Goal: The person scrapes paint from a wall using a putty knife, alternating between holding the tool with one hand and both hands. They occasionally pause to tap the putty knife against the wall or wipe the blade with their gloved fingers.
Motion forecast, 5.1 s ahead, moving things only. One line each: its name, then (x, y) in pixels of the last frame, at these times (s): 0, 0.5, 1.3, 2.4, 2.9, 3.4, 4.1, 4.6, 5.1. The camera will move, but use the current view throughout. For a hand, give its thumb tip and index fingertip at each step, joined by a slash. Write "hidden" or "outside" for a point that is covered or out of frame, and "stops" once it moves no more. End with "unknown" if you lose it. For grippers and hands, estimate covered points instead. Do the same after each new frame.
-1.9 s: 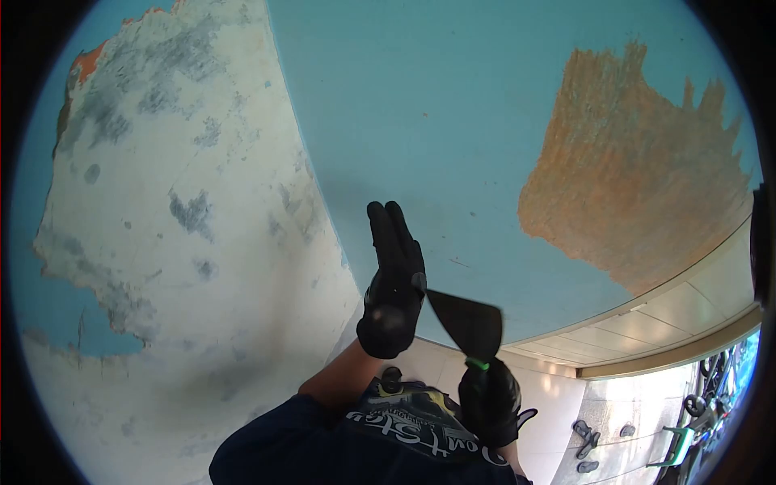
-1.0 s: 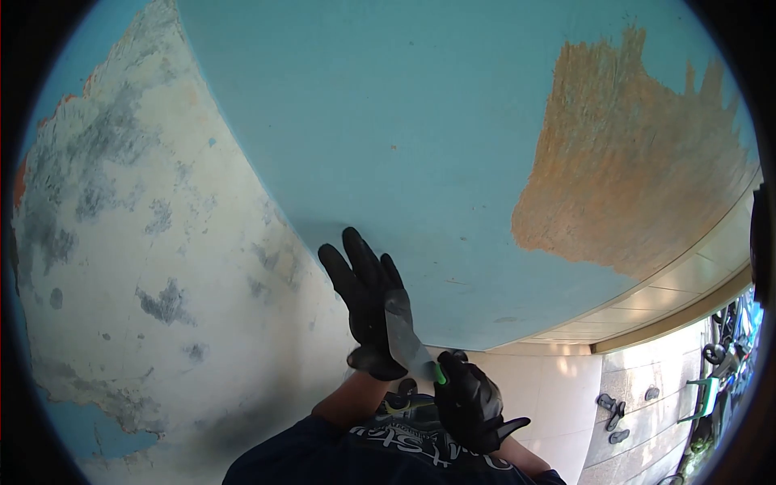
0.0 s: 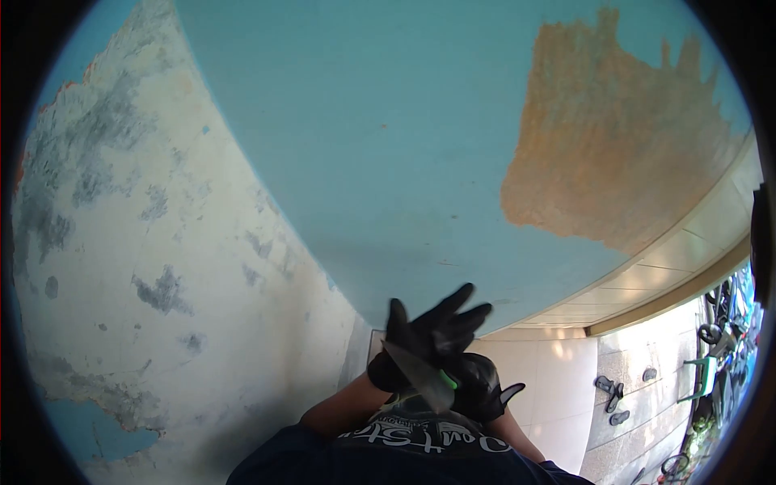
putty knife with green and black handle: (434, 383) (488, 314) (498, 286) (487, 278) (521, 289) (496, 278) (500, 251) (485, 280) (493, 282)
left hand: (375, 292)/(451, 275) (462, 369)/(467, 349) (485, 357)/(467, 299) (456, 330)/(457, 304) (494, 365)/(491, 316) (482, 346)/(467, 301) (480, 325)/(466, 281) (461, 349)/(451, 307) (458, 339)/(456, 304)
right hand: (440, 382)/(438, 358) (477, 350)/(469, 323) (500, 263)/(505, 232) (506, 247)/(506, 226) (535, 252)/(541, 231) (507, 250)/(514, 227) (516, 222)/(517, 194) (499, 256)/(502, 229) (499, 251)/(506, 222)

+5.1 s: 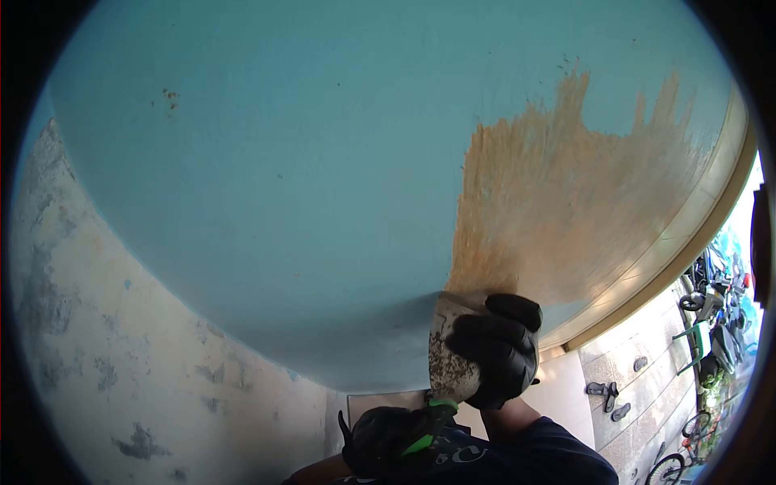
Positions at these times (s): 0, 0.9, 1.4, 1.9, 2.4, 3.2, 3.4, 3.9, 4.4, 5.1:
putty knife with green and black handle: (446, 388) (444, 384) (447, 351) (442, 376) (451, 386) (454, 384) (456, 384) (455, 372) (451, 375) (448, 353)
left hand: (424, 433)/(413, 411) (427, 433)/(414, 407) (418, 408)/(401, 382) (422, 426)/(407, 399) (434, 435)/(413, 409) (431, 421)/(414, 404) (439, 430)/(422, 414) (436, 429)/(412, 404) (434, 425)/(409, 398) (421, 423)/(398, 384)
right hand: (447, 365)/(449, 341) (456, 358)/(459, 342) (474, 323)/(477, 304) (457, 345)/(459, 331) (465, 349)/(468, 335) (465, 345)/(470, 324) (465, 352)/(475, 330) (466, 339)/(470, 324) (468, 342)/(471, 325) (474, 317)/(478, 291)

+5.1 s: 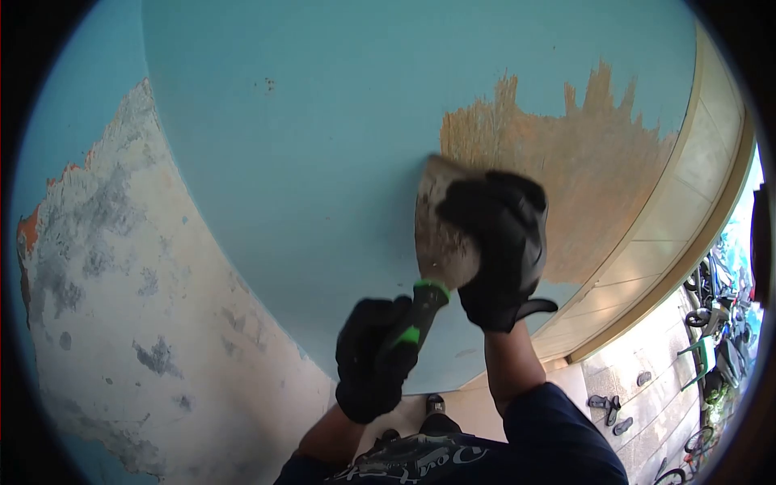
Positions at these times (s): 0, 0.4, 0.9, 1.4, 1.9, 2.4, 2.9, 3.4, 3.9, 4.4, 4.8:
putty knife with green and black handle: (435, 276) (469, 306) (455, 309) (451, 302) (442, 300) (439, 270) (446, 292) (450, 303) (447, 306) (449, 302) (447, 299)
left hand: (414, 350)/(397, 315) (453, 418)/(456, 383) (438, 421)/(428, 369) (442, 380)/(425, 326) (419, 358)/(407, 323) (415, 333)/(408, 300) (419, 346)/(411, 316) (430, 362)/(419, 331) (424, 362)/(415, 332) (425, 360)/(414, 329) (421, 353)/(416, 325)
right hand: (452, 244)/(452, 219) (469, 262)/(481, 237) (459, 270)/(467, 244) (458, 263)/(459, 238) (463, 255)/(461, 233) (466, 228)/(465, 203) (465, 238)/(468, 215) (463, 256)/(469, 232) (464, 260)/(463, 237) (467, 253)/(469, 230) (466, 247)/(469, 219)

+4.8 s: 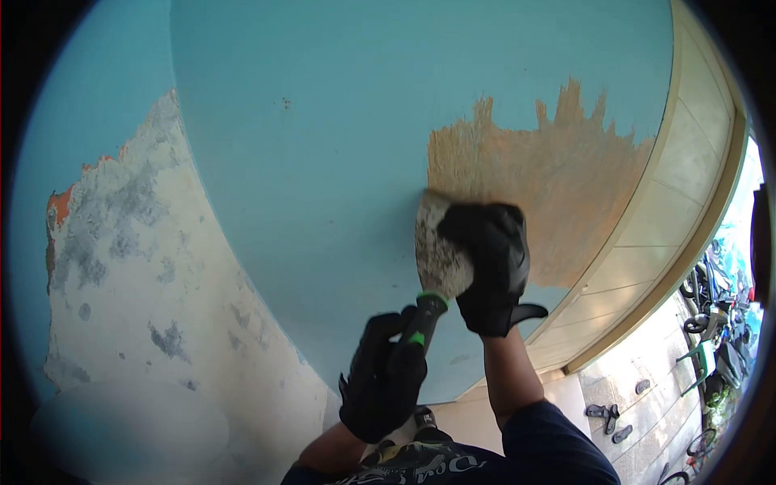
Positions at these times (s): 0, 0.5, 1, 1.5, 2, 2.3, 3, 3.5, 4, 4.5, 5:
putty knife with green and black handle: (435, 290) (431, 283) (430, 277) (434, 280) (435, 274) (435, 260) (438, 255) (438, 250) (435, 237) (443, 244) (442, 244)
left hand: (413, 338)/(408, 316) (410, 339)/(404, 317) (405, 333)/(402, 309) (405, 339)/(405, 312) (408, 328)/(405, 306) (408, 323)/(408, 303) (414, 315)/(413, 293) (414, 319)/(414, 298) (408, 313)/(412, 292) (418, 324)/(412, 291) (420, 315)/(411, 286)
right hand: (451, 245)/(453, 219) (448, 245)/(449, 224) (449, 239)/(450, 217) (452, 237)/(453, 217) (453, 227)/(454, 204) (456, 224)/(458, 204) (464, 207)/(462, 189) (463, 207)/(460, 186) (461, 202)/(459, 177) stops

